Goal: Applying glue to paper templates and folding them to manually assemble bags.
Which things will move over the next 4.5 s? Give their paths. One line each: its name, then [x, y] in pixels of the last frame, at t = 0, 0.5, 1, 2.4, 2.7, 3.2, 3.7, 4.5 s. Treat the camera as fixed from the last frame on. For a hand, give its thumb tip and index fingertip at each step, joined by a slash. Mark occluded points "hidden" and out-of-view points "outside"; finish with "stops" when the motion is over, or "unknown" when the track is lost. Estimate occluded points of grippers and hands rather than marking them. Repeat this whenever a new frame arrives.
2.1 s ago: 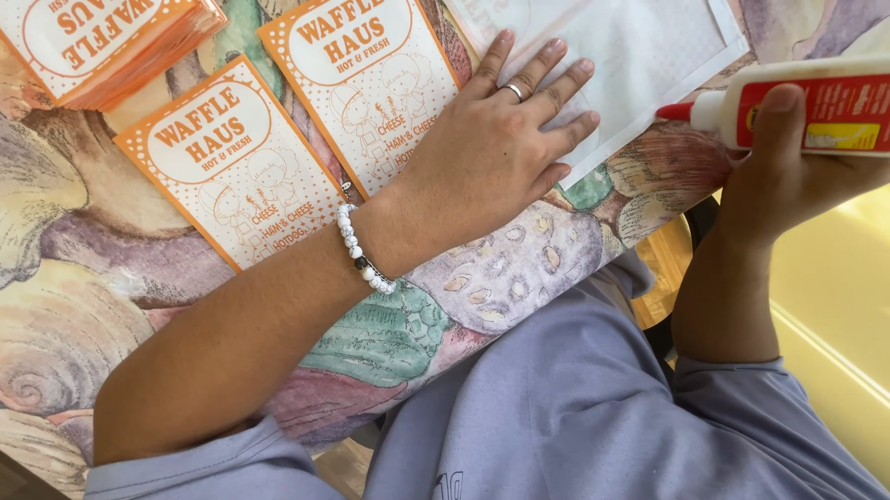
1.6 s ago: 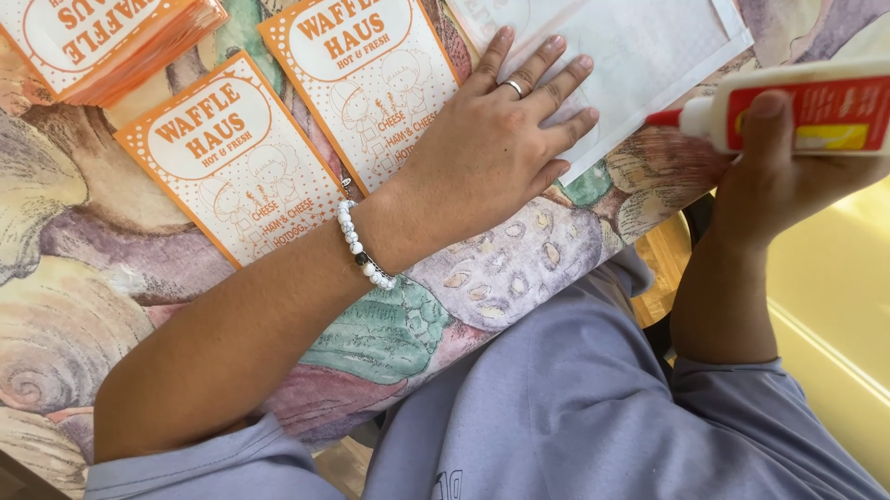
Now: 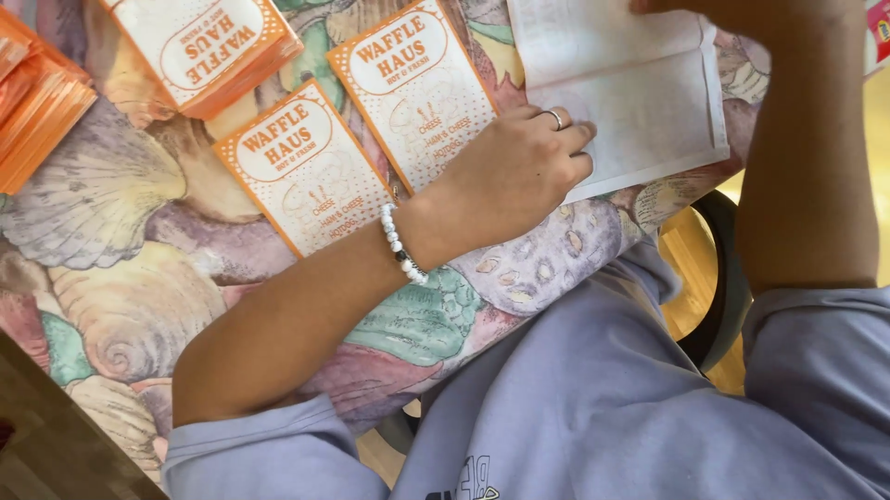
orange and white Waffle Haus paper bag template: [619, 76] [646, 114] [638, 126] [626, 140] [708, 94] [711, 87] [664, 107] [669, 115]
left hand: [562, 164]/[562, 180] [632, 196]/[576, 196] [586, 170]/[610, 128] [569, 179]/[593, 102] [588, 136]/[602, 72] [628, 111]/[627, 85] [614, 79]/[613, 52] [605, 87]/[617, 68]

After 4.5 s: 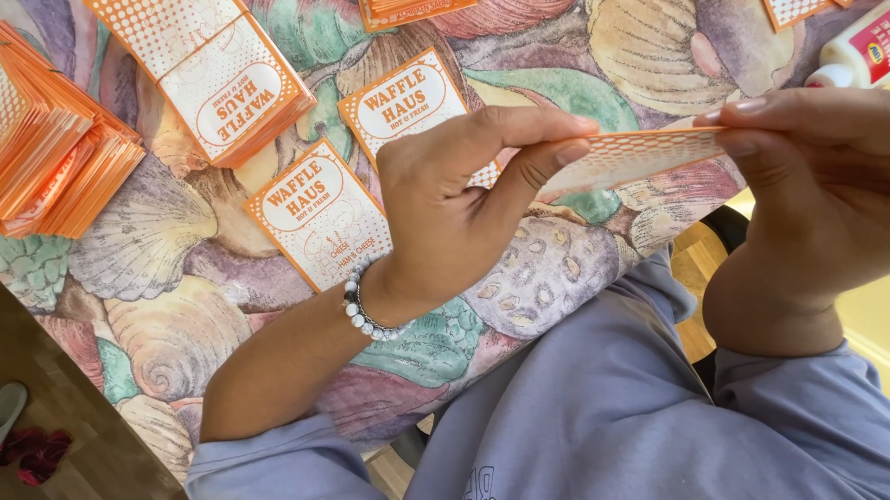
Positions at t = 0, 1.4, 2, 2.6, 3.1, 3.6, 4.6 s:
orange and white Waffle Haus paper bag template: [640, 157] [624, 140] [624, 141] [627, 82] [637, 106] [645, 117] [622, 121]
left hand: [568, 142]/[576, 126] [537, 107]/[535, 88] [590, 166]/[565, 110] [495, 59]/[500, 27] [522, 68]/[517, 58] [523, 79]/[517, 73] [585, 221]/[573, 134]
right hand: [734, 115]/[759, 113] [722, 86]/[756, 63] [664, 58]/[687, 50] [726, 60]/[769, 30] [779, 48]/[779, 32] [778, 50]/[778, 36] [633, 65]/[611, 58]

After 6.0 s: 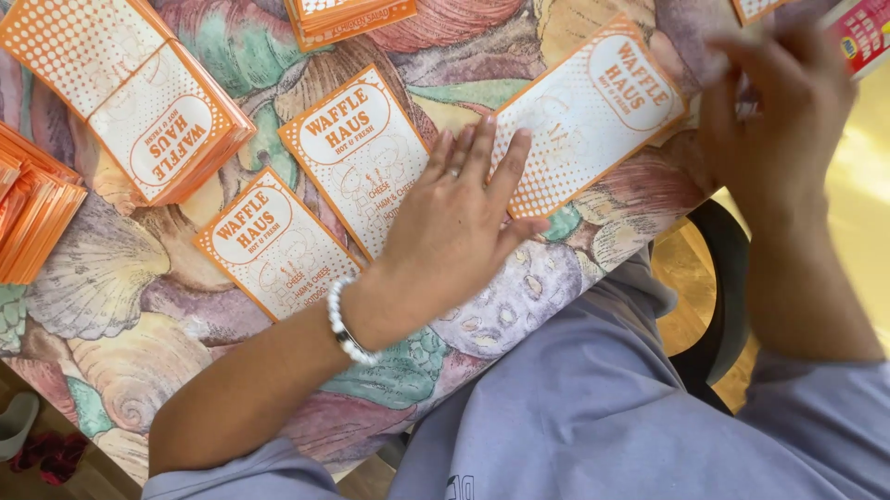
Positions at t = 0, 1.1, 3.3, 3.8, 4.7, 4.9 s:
white glue bottle with red label and nozzle: [862, 33] [862, 33] [831, 123] [796, 137] [677, 191] [620, 225]
orange and white Waffle Haus paper bag template: [581, 118] [780, 3] hidden hidden hidden hidden
orange and white Waffle Haus paper bag template: [364, 164] [380, 169] [547, 121] [544, 123] [535, 129] [535, 132]
left hand: [553, 223]/[525, 133] [430, 249]/[438, 227] [513, 221]/[534, 180] [507, 234]/[515, 227] [510, 231]/[507, 228] [509, 228]/[507, 226]
right hand: [733, 95]/[717, 98] [789, 21]/[843, 6] [863, 125]/[836, 92] [734, 133]/[765, 139] [625, 177]/[685, 163] [573, 215]/[636, 202]

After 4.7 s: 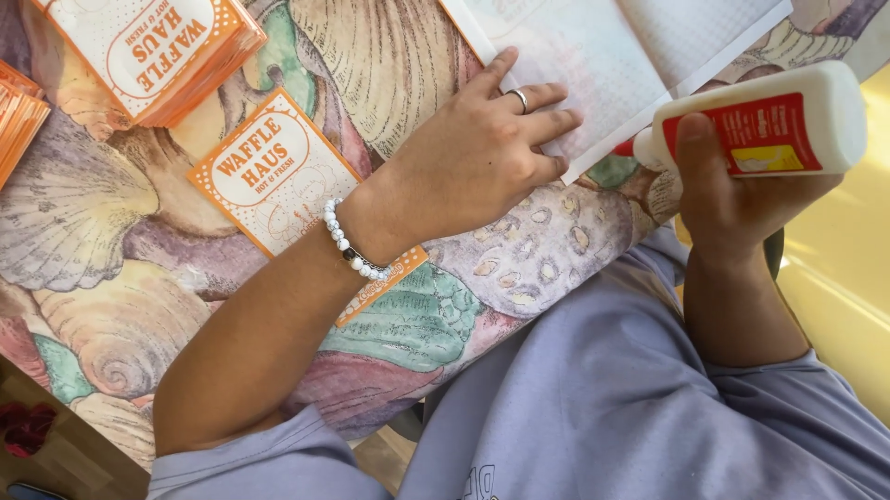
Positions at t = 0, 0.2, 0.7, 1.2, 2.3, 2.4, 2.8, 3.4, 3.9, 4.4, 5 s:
white glue bottle with red label and nozzle: [751, 131] [682, 169] [674, 174] [728, 145] [811, 101] [775, 127] [825, 85] [877, 126] [849, 133] [772, 170] [682, 207]
orange and white Waffle Haus paper bag template: [612, 42] [612, 46] [611, 49] [613, 53] [613, 53] [613, 54] [616, 52] [602, 49] [579, 68] stops
left hand: [560, 173]/[552, 172] [559, 170]/[551, 170] [554, 171]/[547, 174] [556, 168]/[550, 171] [557, 174]/[555, 172] [550, 173]/[557, 169] [542, 122]/[586, 90] [534, 127]/[543, 85] [558, 187]/[534, 121] [585, 140]/[610, 63] [583, 196]/[619, 109]
right hand: [696, 112]/[773, 93] [627, 159]/[713, 139] [625, 168]/[739, 164] [682, 123]/[786, 118] [772, 69]/[838, 93] [733, 99]/[807, 97] [793, 50]/[821, 39] [889, 109]/outside [854, 117]/outside [721, 152]/[795, 135] [628, 208]/[662, 169]

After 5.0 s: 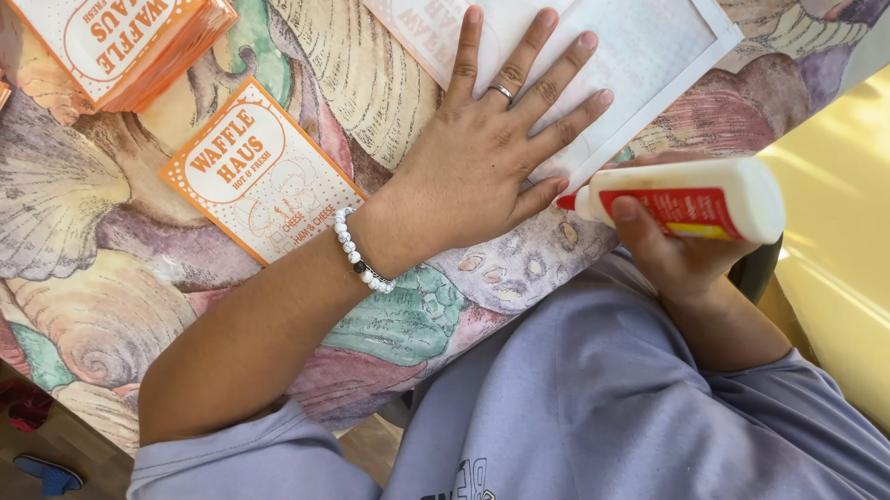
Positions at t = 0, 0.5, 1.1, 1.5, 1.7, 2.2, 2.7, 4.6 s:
white glue bottle with red label and nozzle: [679, 200] [693, 192] [739, 170] [754, 154] [781, 124] [752, 151] [814, 78] hidden
left hand: [574, 188]/[615, 96] [575, 186]/[613, 92] [578, 184]/[614, 94] [575, 184]/[617, 93] [575, 187]/[617, 92] [574, 187]/[618, 93] [570, 190]/[618, 94] [552, 165]/[599, 134]
right hand: [622, 200]/[660, 160] [646, 173]/[722, 144] [693, 159]/[822, 157] [718, 135]/[818, 124] [747, 97]/[794, 95] [717, 132]/[797, 116] [817, 51]/[836, 50] outside

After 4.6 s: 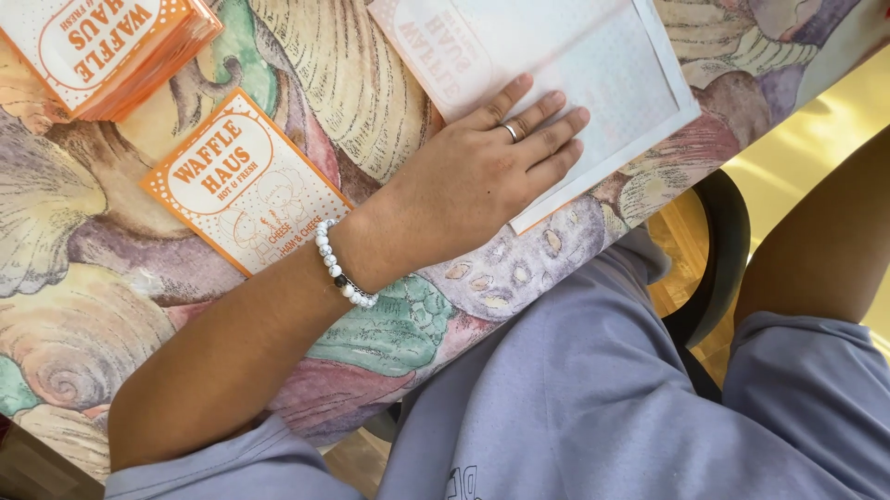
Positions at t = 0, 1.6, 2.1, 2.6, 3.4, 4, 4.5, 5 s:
orange and white Waffle Haus paper bag template: [542, 67] [571, 91] [595, 133] [594, 134] [691, 74] [627, 139] [632, 152] [604, 101]
left hand: [531, 176]/[574, 147] [572, 203]/[561, 209] [530, 155]/[574, 136] [524, 121]/[536, 80] [619, 203]/[581, 76] [566, 154]/[546, 100] [529, 153]/[514, 137] [518, 93]/[512, 85]
right hand: outside/[879, 38] [661, 15]/outside [673, 139]/[634, 140] [743, 193]/[783, 83] [672, 73]/outside [661, 79]/[706, 46] [757, 100]/[778, 52] outside

